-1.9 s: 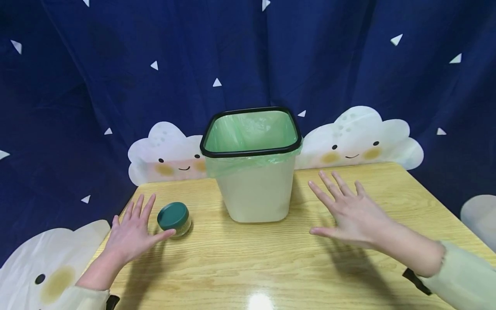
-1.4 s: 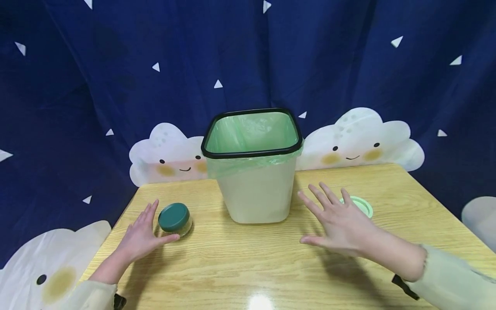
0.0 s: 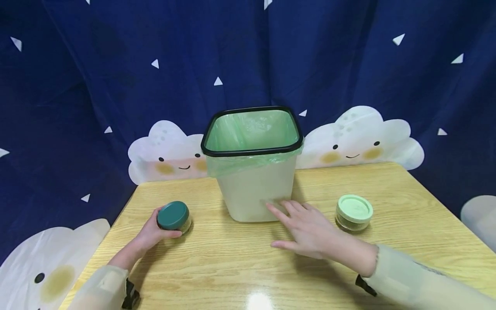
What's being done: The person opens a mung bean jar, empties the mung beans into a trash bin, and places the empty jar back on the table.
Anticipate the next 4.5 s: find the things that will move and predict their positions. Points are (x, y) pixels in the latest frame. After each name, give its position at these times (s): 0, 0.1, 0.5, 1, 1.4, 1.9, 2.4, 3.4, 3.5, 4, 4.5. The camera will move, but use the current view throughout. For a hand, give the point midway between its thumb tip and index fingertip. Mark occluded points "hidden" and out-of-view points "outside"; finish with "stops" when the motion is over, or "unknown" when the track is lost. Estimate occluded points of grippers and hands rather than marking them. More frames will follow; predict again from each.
clear jar of mung beans: (177, 221) (176, 221) (177, 223) (185, 228) (191, 232) (199, 233) (206, 229) (216, 225) stops
dark green jar lid: (173, 214) (173, 215) (174, 217) (185, 220) (192, 224) (204, 225) (213, 220) (227, 215) stops
left hand: (177, 219) (178, 219) (180, 222) (189, 226) (196, 231) (206, 232) (213, 229) (225, 228) stops
right hand: (271, 223) (268, 224) (260, 223) (254, 220) (247, 214) (237, 213) (232, 210) (225, 211) (225, 212) (225, 211) (227, 214)

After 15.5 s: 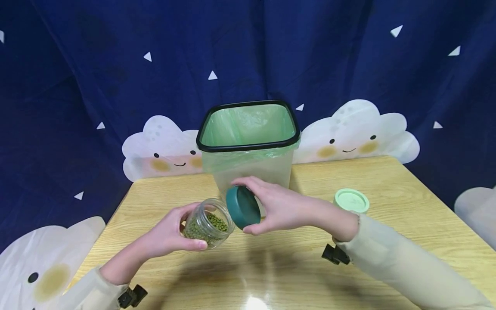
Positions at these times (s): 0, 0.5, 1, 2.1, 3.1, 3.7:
clear jar of mung beans: (208, 225) (203, 223) (202, 223) (198, 220) (174, 176) (175, 142)
dark green jar lid: (243, 208) (257, 226) (270, 238) (274, 240) stops
left hand: (213, 226) (207, 225) (206, 224) (202, 221) (180, 176) (181, 143)
right hand: (240, 207) (256, 225) (267, 237) (259, 228) (268, 143) (269, 146)

